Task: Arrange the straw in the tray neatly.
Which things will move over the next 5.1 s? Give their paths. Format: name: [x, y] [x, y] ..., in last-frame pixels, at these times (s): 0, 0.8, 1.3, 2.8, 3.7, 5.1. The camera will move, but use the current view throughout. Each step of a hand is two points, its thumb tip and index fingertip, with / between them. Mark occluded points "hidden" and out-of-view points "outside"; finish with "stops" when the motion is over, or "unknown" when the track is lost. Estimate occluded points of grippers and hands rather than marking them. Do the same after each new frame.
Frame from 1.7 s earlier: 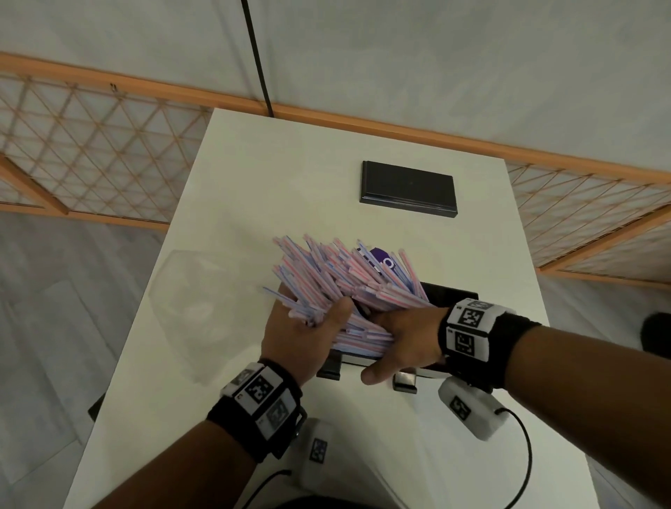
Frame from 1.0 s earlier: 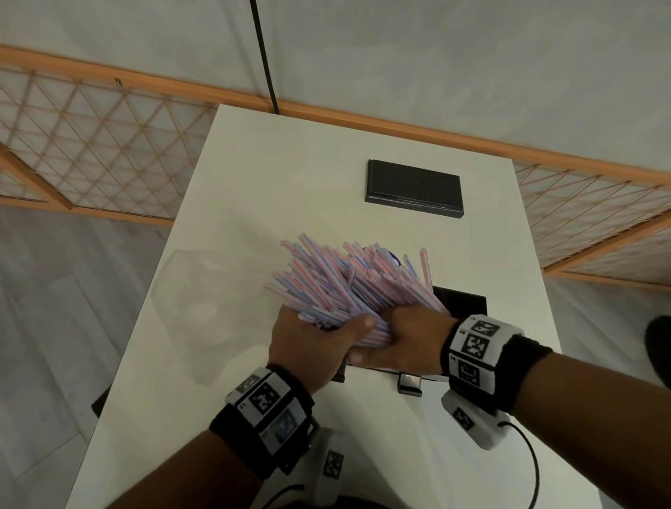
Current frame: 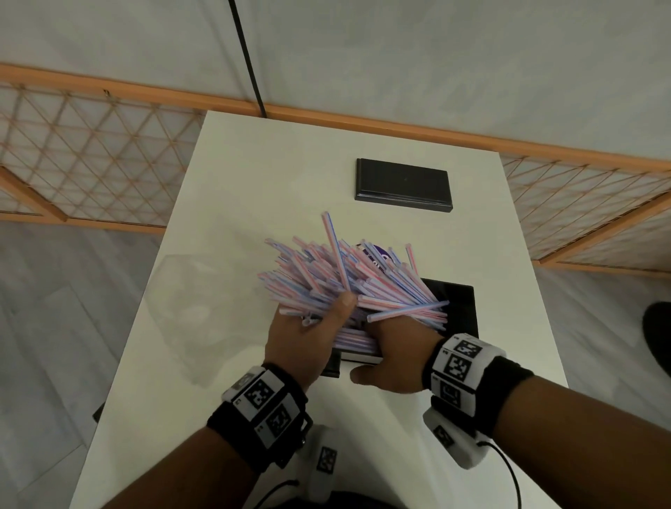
large bundle of pink and blue straws: [349, 293] [349, 295] [351, 297] [366, 301] [364, 307] [372, 313]
small handful of pink and blue straws: hidden hidden hidden hidden [282, 253] [317, 189]
left hand: [349, 293]/[337, 273] [349, 295]/[333, 276] [321, 277]/[316, 265] [316, 247]/[296, 210] [303, 222]/[308, 229] [362, 158]/[362, 177]
right hand: [348, 374]/[341, 318] [376, 370]/[393, 362] [395, 335]/[401, 295] [372, 332]/[406, 265] [359, 352]/[406, 271] [305, 263]/[304, 229]

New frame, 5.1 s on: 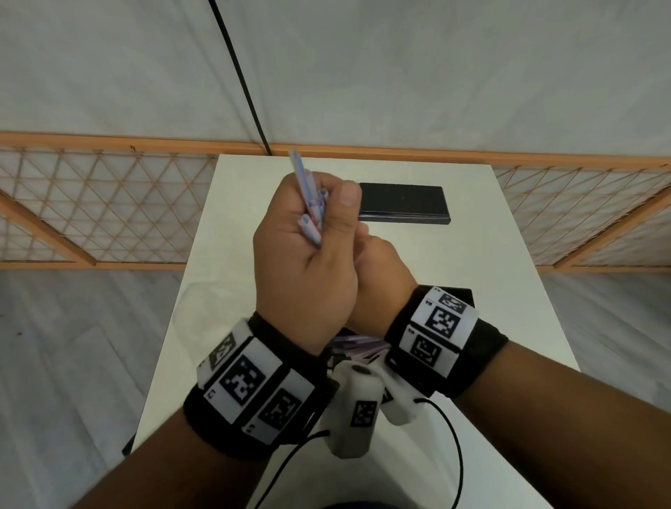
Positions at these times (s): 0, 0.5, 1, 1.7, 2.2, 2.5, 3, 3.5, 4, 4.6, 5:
large bundle of pink and blue straws: [354, 344] [354, 344] [354, 344] [354, 344] [352, 297] [352, 300] [352, 302] [353, 303] [353, 302] [335, 291] [335, 291]
small handful of pink and blue straws: [312, 210] [411, 182] [505, 119] [362, 291] [364, 295] hidden hidden hidden hidden hidden hidden
left hand: [342, 182]/[345, 196] [289, 161]/[311, 132] [295, 215]/[333, 207] [325, 209]/[348, 204] [391, 275]/[390, 280] [243, 239]/[257, 233] [346, 317]/[304, 314] [317, 304]/[311, 299] [328, 301]/[314, 277] [368, 242]/[361, 235] [278, 239]/[270, 233]
right hand: [309, 274]/[307, 246] [355, 191]/[359, 230] [427, 113]/[430, 179] [367, 300]/[372, 303] [359, 313]/[350, 311] [357, 329]/[385, 299] [360, 344]/[398, 268] [355, 342]/[393, 266] [347, 345]/[384, 265] [350, 286]/[335, 283] [412, 259]/[416, 290]

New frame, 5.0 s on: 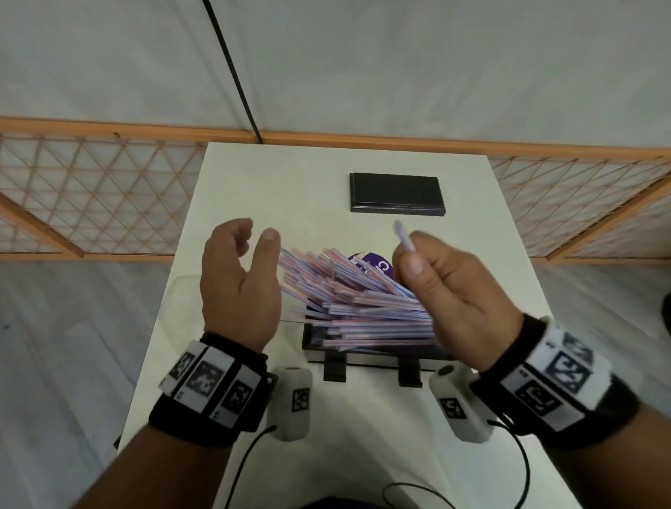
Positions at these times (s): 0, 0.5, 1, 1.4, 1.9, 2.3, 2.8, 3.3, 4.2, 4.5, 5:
large bundle of pink and blue straws: [356, 304] [354, 303] [352, 301] [350, 297] [343, 299] [349, 302] [354, 306] [360, 310] [345, 300] stops
left hand: [266, 231]/[257, 224] [314, 274]/[293, 268] [322, 264]/[310, 259] [316, 250]/[330, 256] [315, 270]/[285, 235] [339, 284]/[327, 283] [321, 222]/[308, 233] [314, 231]/[304, 218] [293, 256]/[312, 263] [277, 249]/[274, 248] [282, 261]/[302, 259]
right hand: [406, 253]/[410, 285] [389, 333]/[400, 294] [359, 336]/[378, 284] [353, 329]/[365, 281] [346, 334]/[356, 282] [343, 336]/[358, 300] [369, 301]/[375, 268] [406, 275]/[402, 288] [351, 319]/[357, 303] [381, 320]/[398, 302] [349, 333]/[364, 304]

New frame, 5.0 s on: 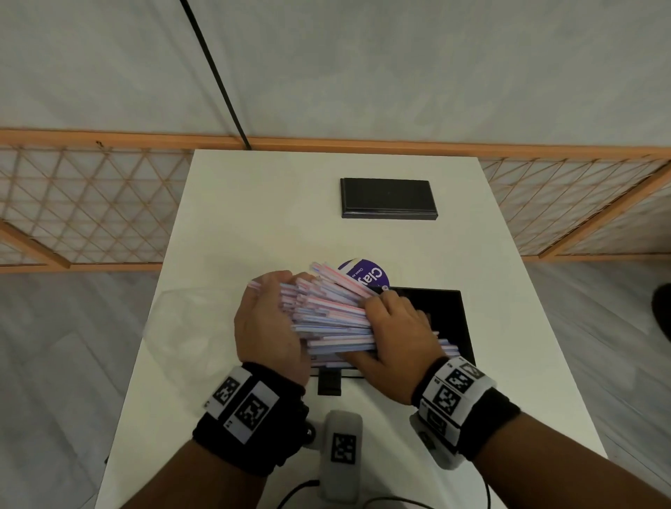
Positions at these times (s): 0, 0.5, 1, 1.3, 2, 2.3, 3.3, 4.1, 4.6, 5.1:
large bundle of pink and blue straws: [335, 316] [341, 318] [346, 322] [340, 320] [347, 316] [347, 317] [373, 322] [387, 330] [368, 330] [348, 322]
left hand: [270, 276]/[292, 273] [295, 276]/[282, 271] [272, 274]/[284, 272] [283, 273]/[280, 263] [311, 255]/[341, 275] [293, 262]/[298, 261] [387, 290]/[393, 295] [376, 293]/[383, 284] [340, 276]/[342, 275] [331, 265]/[322, 253]
right hand: [342, 349]/[358, 317] [360, 342]/[377, 298] [402, 297]/[411, 251] [368, 351]/[367, 313] [341, 345]/[352, 297] [335, 347]/[360, 298] [347, 367]/[349, 317] [378, 371]/[369, 308] [353, 377]/[348, 301] [335, 349]/[353, 287]

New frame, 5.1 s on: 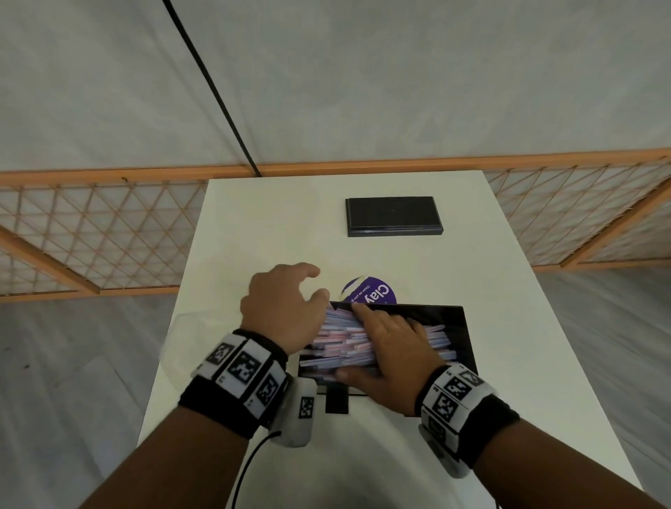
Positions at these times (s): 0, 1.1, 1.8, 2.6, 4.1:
left hand: [329, 286]/[322, 274] [272, 236]/[276, 231] [312, 279]/[297, 271] [310, 313]/[311, 314] [326, 274]/[317, 275]
right hand: [336, 368]/[354, 306] [354, 381]/[366, 310] [363, 378]/[375, 325] [324, 380]/[338, 314] [334, 390]/[335, 326]

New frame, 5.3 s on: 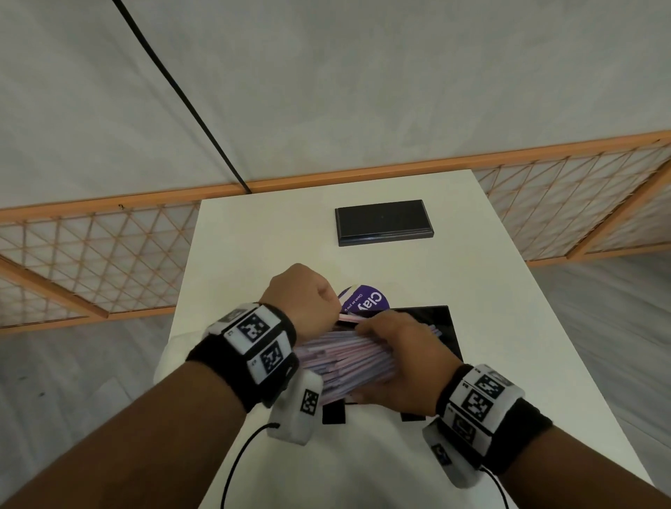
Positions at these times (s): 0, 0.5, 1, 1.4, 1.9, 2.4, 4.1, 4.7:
large bundle of pink and blue straws: [351, 360] [341, 361] [361, 360] [351, 359] [328, 359] [338, 358] [354, 362] [340, 362]
left hand: [327, 309]/[338, 317] [335, 299]/[326, 307] [367, 317]/[368, 314] [343, 306]/[340, 311] [305, 288]/[301, 300] [324, 264]/[320, 291] [373, 309]/[356, 319] [330, 292]/[323, 309]
right hand: [351, 399]/[352, 333] [340, 396]/[357, 332] [354, 395]/[353, 333] [348, 397]/[366, 322] [323, 404]/[343, 340] [326, 412]/[327, 342] [341, 422]/[336, 332] [340, 409]/[339, 342]

